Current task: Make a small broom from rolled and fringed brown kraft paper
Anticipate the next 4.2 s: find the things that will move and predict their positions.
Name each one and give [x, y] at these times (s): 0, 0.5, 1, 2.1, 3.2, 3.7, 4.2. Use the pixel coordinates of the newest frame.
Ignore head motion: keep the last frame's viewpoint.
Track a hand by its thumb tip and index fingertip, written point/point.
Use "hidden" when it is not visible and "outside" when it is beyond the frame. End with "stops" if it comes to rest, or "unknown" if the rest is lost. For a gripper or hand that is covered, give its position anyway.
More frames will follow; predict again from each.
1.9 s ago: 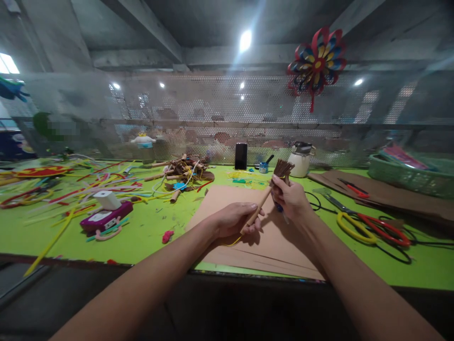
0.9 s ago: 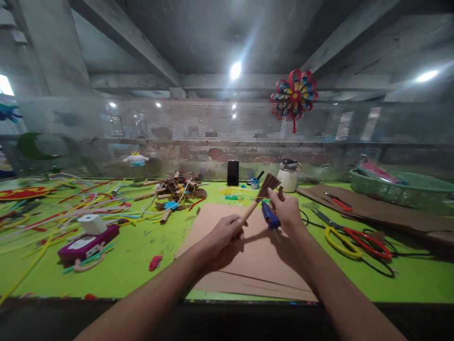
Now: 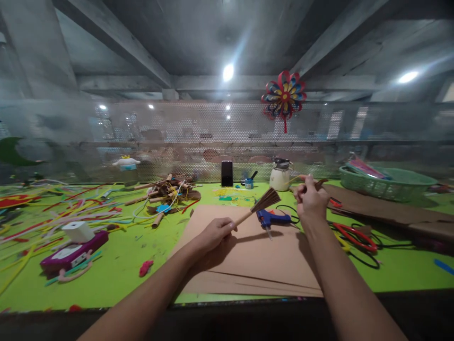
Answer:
small brown paper broom: [250, 212] [238, 201] [247, 204] [243, 210] [244, 223] hidden hidden
short dark brown paper strip: [319, 184] [320, 183] [284, 189] [297, 193] hidden hidden hidden
left hand: [238, 227]/[237, 235] [225, 217]/[225, 221] [227, 219]/[225, 222] [231, 223]/[229, 226] [228, 233]/[223, 241] unknown
right hand: [310, 173]/[303, 180] [313, 173]/[305, 177] [277, 192]/[273, 191] [297, 181]/[297, 191] [290, 192]/[297, 195] [300, 193]/[308, 197] [300, 195]/[308, 199]

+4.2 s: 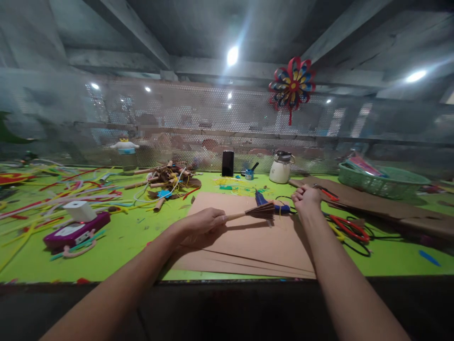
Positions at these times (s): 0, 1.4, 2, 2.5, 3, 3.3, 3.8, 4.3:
small brown paper broom: hidden [248, 215] [244, 212] [223, 193] [230, 195] [235, 198] [223, 190] [205, 182]
short dark brown paper strip: hidden hidden hidden [272, 179] [291, 179] [294, 180] [298, 182] hidden

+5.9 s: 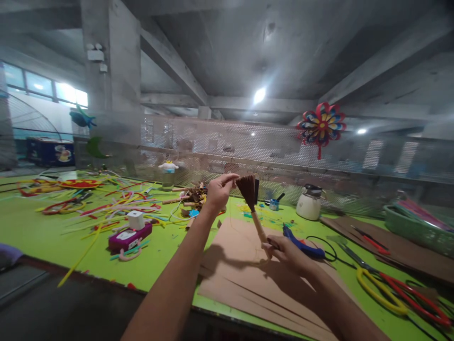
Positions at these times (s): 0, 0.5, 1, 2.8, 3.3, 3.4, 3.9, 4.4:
small brown paper broom: [254, 213] [254, 216] [255, 214] [266, 207] [265, 207] [266, 208] [256, 210] [260, 208]
short dark brown paper strip: [274, 244] [276, 245] [276, 245] [275, 237] [284, 228] [286, 226] [294, 218] [284, 213]
left hand: [235, 183]/[239, 179] [230, 183]/[228, 193] [233, 185]/[233, 193] [273, 214]/[274, 216] [273, 217]/[272, 223] [274, 219]/[272, 223] [264, 223]/[263, 227] [265, 223]/[267, 225]
right hand: [263, 245]/[271, 255] [266, 247]/[275, 258] [265, 247]/[272, 259] [264, 235]/[269, 249] unknown

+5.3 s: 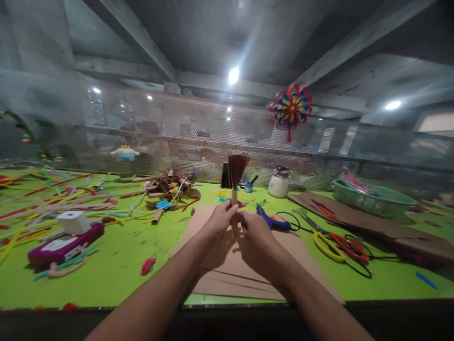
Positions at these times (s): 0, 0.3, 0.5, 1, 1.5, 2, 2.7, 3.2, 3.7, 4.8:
small brown paper broom: [235, 194] [232, 194] [229, 194] [240, 197] [229, 194] [235, 192] [234, 199] [232, 201] [233, 200] [230, 206]
short dark brown paper strip: [255, 206] [254, 209] [254, 211] [261, 203] [246, 216] [246, 214] [249, 217] [249, 219] stops
left hand: [242, 206]/[244, 206] [240, 207]/[240, 207] [237, 204]/[237, 203] [246, 209]/[247, 211] [236, 203]/[238, 205] [242, 204]/[244, 199] [219, 191]/[221, 196] [224, 196]/[226, 198] [214, 193]/[213, 191] [204, 185]/[206, 187]
right hand: [241, 233]/[236, 224] [240, 234]/[235, 234] [247, 212]/[244, 217] [248, 203]/[247, 207] [237, 215]/[241, 224] [234, 220]/[237, 221] [239, 221]/[248, 229] [239, 223]/[251, 230] [239, 222]/[244, 228] [239, 231]/[244, 235]

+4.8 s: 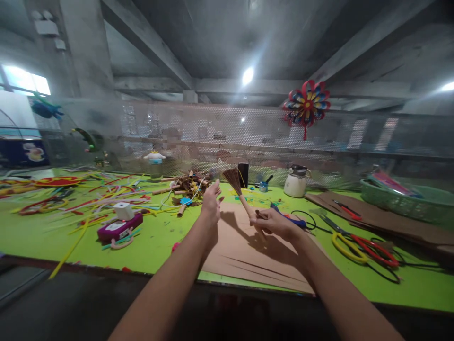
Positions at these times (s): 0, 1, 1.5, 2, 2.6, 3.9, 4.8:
short dark brown paper strip: [261, 215] [264, 211] [265, 206] [269, 203] hidden [262, 210] [252, 216]
left hand: [220, 182]/[222, 184] [240, 197]/[240, 197] [244, 203]/[244, 199] [250, 201]/[249, 205] [241, 196]/[240, 198] [243, 197]/[242, 196] [247, 202]/[244, 202]
right hand: [251, 223]/[257, 227] [253, 212]/[255, 219] [259, 206]/[256, 212] [261, 204]/[260, 210] unknown

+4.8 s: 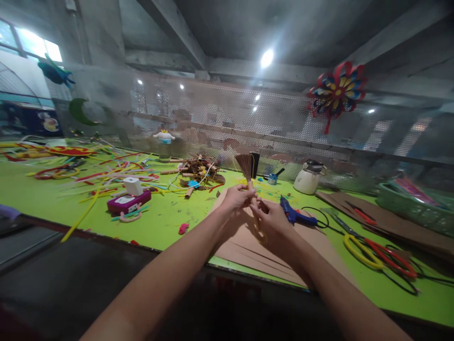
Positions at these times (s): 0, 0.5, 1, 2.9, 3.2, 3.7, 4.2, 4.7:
small brown paper broom: [250, 188] [249, 192] [249, 193] [253, 180] [253, 178] [259, 184] [262, 187] [257, 184]
short dark brown paper strip: [262, 206] hidden hidden [278, 195] [280, 190] [280, 184] [282, 184] [279, 187]
left hand: [257, 190]/[254, 190] [258, 192]/[251, 193] [257, 191]/[251, 192] [258, 182]/[259, 182] [259, 185]/[257, 181] [264, 199]/[266, 195] [268, 191]/[270, 196] [261, 190]/[260, 195]

